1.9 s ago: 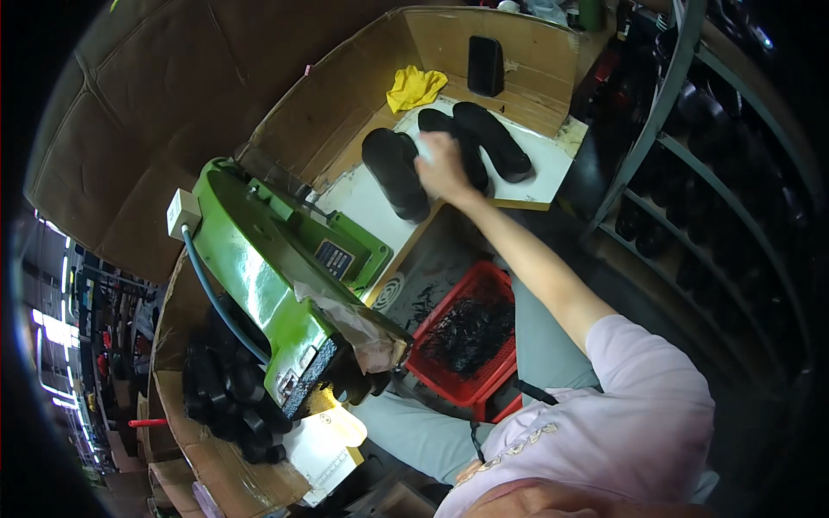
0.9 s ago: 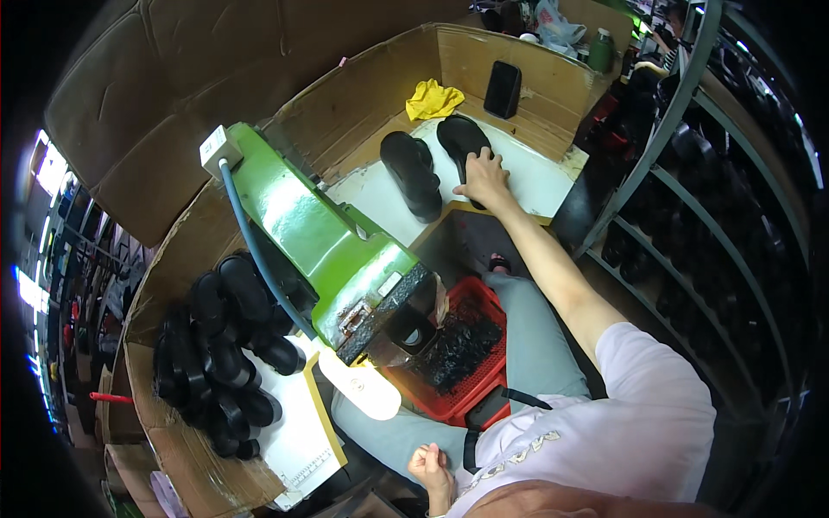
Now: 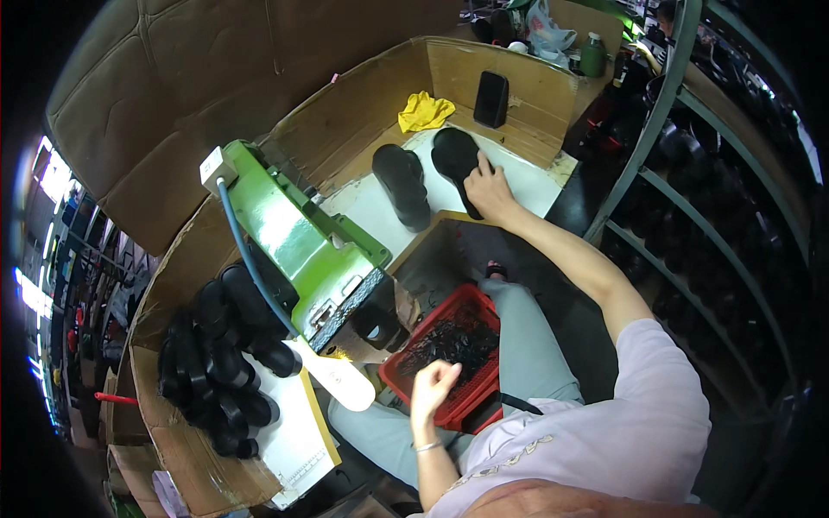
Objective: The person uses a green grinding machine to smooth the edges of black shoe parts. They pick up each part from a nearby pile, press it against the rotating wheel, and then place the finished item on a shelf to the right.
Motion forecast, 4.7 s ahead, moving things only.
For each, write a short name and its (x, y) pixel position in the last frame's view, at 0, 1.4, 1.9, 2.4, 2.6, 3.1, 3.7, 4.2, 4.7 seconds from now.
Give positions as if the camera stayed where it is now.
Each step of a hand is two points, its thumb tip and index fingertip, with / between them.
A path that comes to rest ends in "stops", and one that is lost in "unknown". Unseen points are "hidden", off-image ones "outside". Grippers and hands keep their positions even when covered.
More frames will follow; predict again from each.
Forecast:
black shoe sole: (460, 166) (397, 176) stops
black shoe sole: hidden (250, 322) (404, 397) (455, 349) (456, 362) (468, 346) (465, 319) (433, 353) (429, 357)
left hand: (459, 368)/(452, 379) (269, 345)/(255, 339) (395, 442)/(370, 427) (454, 360)/(432, 344) (448, 352)/(430, 343) (435, 376)/(413, 366) (435, 369)/(407, 357) (397, 409)/(370, 388) (407, 398)/(375, 391)
right hand: (475, 193)/(476, 179) (444, 164)/(450, 160) (458, 324)/(446, 294) (482, 379)/(468, 358) (469, 402)/(453, 384) (518, 327)/(521, 307) (507, 268)/(506, 236) (473, 311)/(474, 272) (470, 313)/(472, 280)

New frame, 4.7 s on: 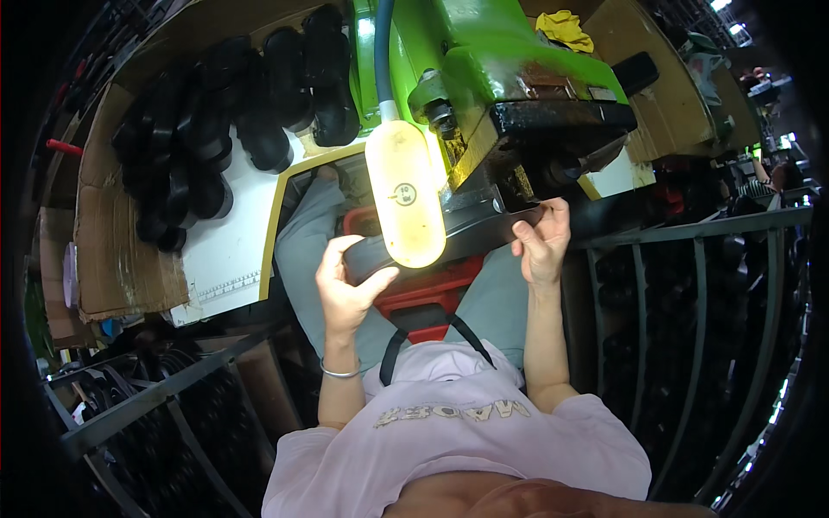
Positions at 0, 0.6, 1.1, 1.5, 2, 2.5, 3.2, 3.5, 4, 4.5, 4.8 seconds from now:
black shoe sole: (448, 238) (425, 256) (453, 246) (480, 255) (476, 227) (510, 225) (480, 229) (453, 230) (478, 221) (429, 254) (456, 231)
left hand: (397, 268)/(365, 240) (352, 292)/(340, 273) (455, 243)/(447, 227) (463, 255)/(451, 227) (413, 252)/(398, 225) (464, 248)/(448, 226) (399, 246)/(389, 224) (376, 258)/(360, 239) (409, 242)/(390, 218) (376, 274)/(356, 263) (399, 244)/(383, 232)
right hand: (514, 224)/(538, 196) (456, 235)/(485, 206) (449, 263)/(469, 224) (526, 281)/(523, 259) (544, 204)/(550, 176) (589, 204)/(597, 174) (546, 206)/(555, 174) (511, 230)/(532, 185) (528, 227)/(550, 181) (470, 249)/(500, 199) (514, 230)/(536, 191)

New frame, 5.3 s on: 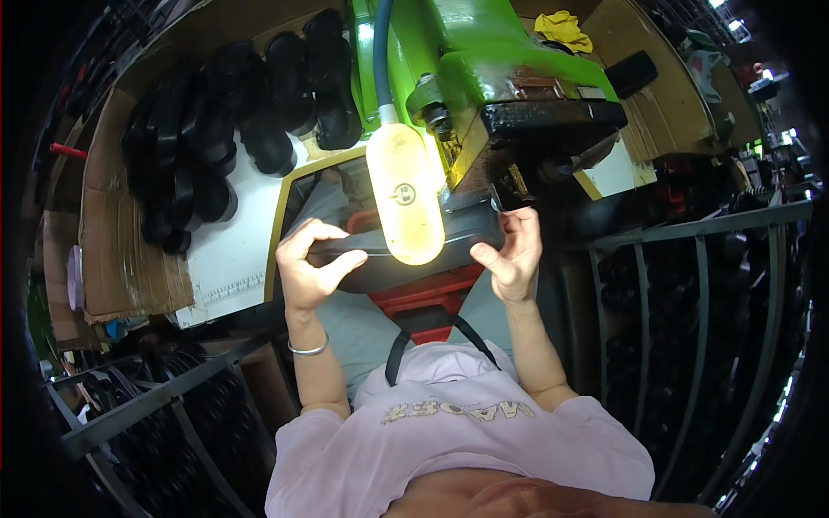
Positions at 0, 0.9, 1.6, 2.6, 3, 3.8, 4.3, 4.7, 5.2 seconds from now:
black shoe sole: (408, 263) (407, 270) (631, 222) (654, 151) (621, 157) stops
black shoe sole: (330, 80) (330, 80) (330, 80) (298, 167) (287, 210) (456, 262) (460, 263) (503, 235) (508, 227)
left hand: (360, 254)/(340, 242) (360, 287)/(339, 280) (402, 234)/(385, 214) (384, 194)/(370, 187) (284, 275)/(266, 268) (443, 274)/(435, 240) (459, 256)/(449, 235) (457, 264)/(442, 236) (451, 262)/(434, 232)
right hand: (471, 249)/(502, 208) (448, 256)/(477, 215) (641, 260)/(676, 241) (602, 164)/(613, 151) (544, 208)/(549, 191) (474, 277)/(472, 252) (454, 324)/(447, 304) (552, 251)/(559, 227) (569, 218)/(578, 195)

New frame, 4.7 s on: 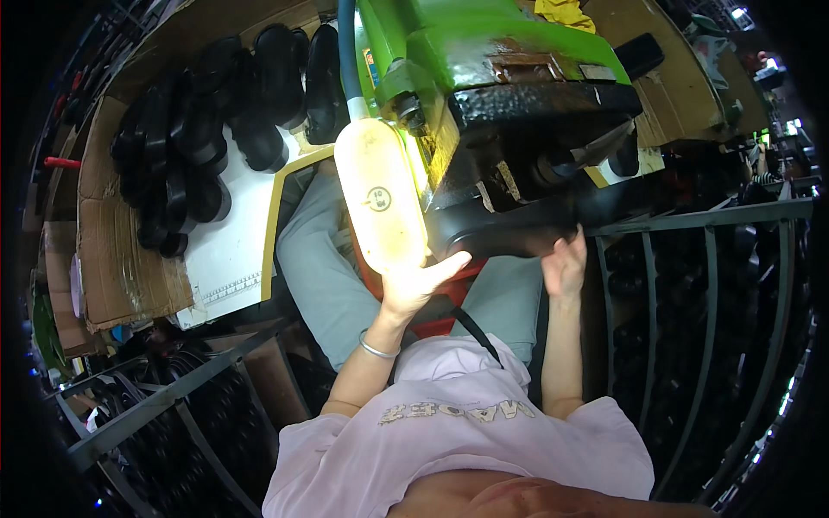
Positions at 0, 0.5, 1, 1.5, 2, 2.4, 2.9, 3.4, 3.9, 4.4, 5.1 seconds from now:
black shoe sole: (503, 229) (507, 221) (458, 234) (437, 242) (431, 248) (415, 262) (452, 236) (428, 237) (463, 254) (494, 220) (482, 222)
left hand: (456, 258)/(439, 229) (450, 257)/(430, 226) (381, 262)/(363, 232) (373, 280)/(345, 249) (354, 273)/(338, 247) (379, 305)/(373, 286) (440, 237)/(421, 216) (415, 255)/(402, 237) (440, 251)/(433, 237) (437, 238)/(421, 214) (416, 245)/(401, 217)
right hand: (556, 242)/(563, 217) (574, 209)/(583, 184) (529, 220)/(540, 189) (506, 222)/(521, 192) (497, 222)/(510, 191) (444, 231)/(464, 197) (491, 219)/(503, 195) (434, 237)/(451, 205) (491, 302)/(483, 278) (566, 190)/(570, 163) (554, 191)/(565, 156)

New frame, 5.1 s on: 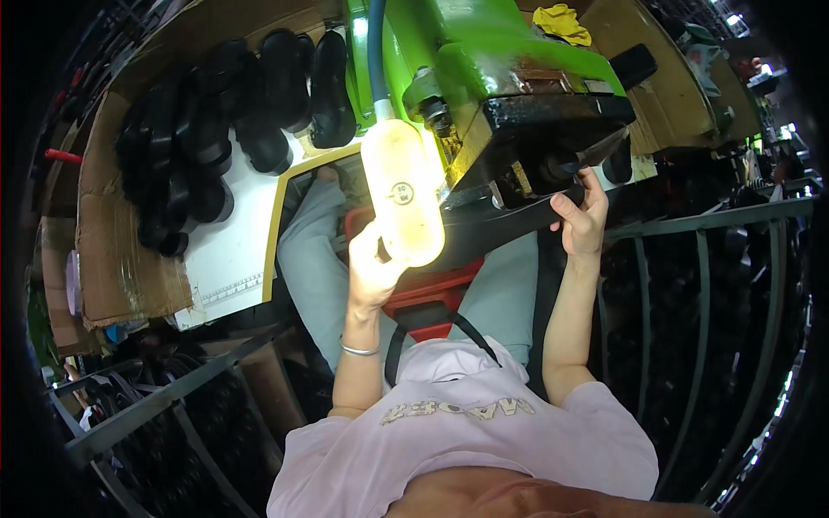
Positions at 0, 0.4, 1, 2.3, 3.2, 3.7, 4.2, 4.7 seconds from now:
black shoe sole: (486, 224) (465, 230) (502, 220) (418, 252) (414, 267) (452, 240) (451, 238) (435, 231)
left hand: (419, 248)/(405, 220) (394, 261)/(383, 239) (455, 229)/(433, 213) (382, 255)/(343, 246) (403, 279)/(377, 269) (426, 249)/(431, 230) (409, 235)/(410, 227) (441, 271)/(420, 230)
right hand: (552, 196)/(561, 163) (521, 211)/(540, 166) (555, 192)/(570, 153) (457, 240)/(484, 205) (418, 258)/(462, 202) (474, 260)/(490, 209) (487, 256)/(498, 207) (443, 251)/(476, 201)

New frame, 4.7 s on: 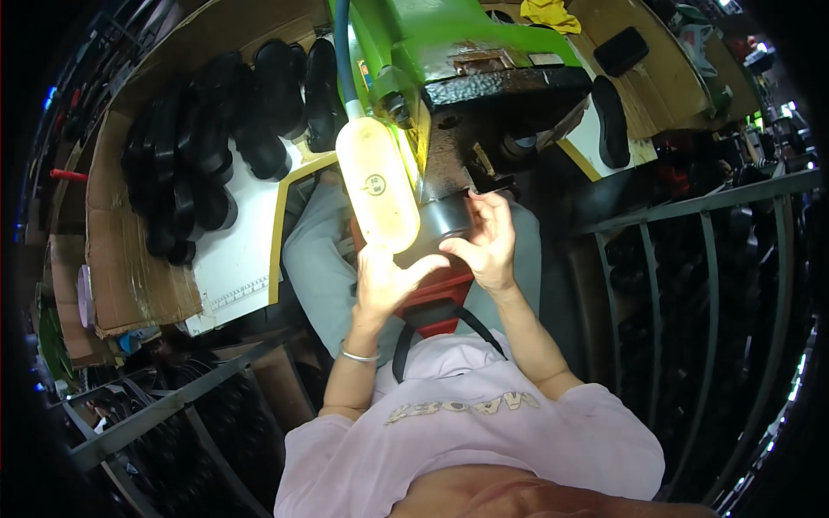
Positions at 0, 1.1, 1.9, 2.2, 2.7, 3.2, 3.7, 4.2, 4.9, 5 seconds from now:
black shoe sole: (434, 227) (508, 272) (607, 112) (613, 120) (612, 108) (613, 113) (615, 120) stops
black shoe sole: (260, 142) hidden hidden (249, 133) (261, 122) (404, 298) (450, 261) (462, 262) (495, 221) (503, 209)
left hand: (440, 264)/(417, 225) (520, 299)/(514, 262) (340, 232)/(334, 233) (285, 153)/(265, 133) (293, 115)/(288, 110) (361, 331)/(359, 326) (451, 261)/(437, 225) (459, 249)/(450, 227) (454, 257)/(434, 223) (459, 240)/(438, 208)
right hand: (440, 244)/(470, 193) (518, 279)/(524, 253) (626, 136)/(631, 126) (605, 146)/(620, 136) (611, 131)/(637, 120) (470, 253)/(438, 210) (457, 306)/(451, 275) (466, 322)/(459, 301) (564, 212)/(566, 193) (564, 208)/(571, 187)

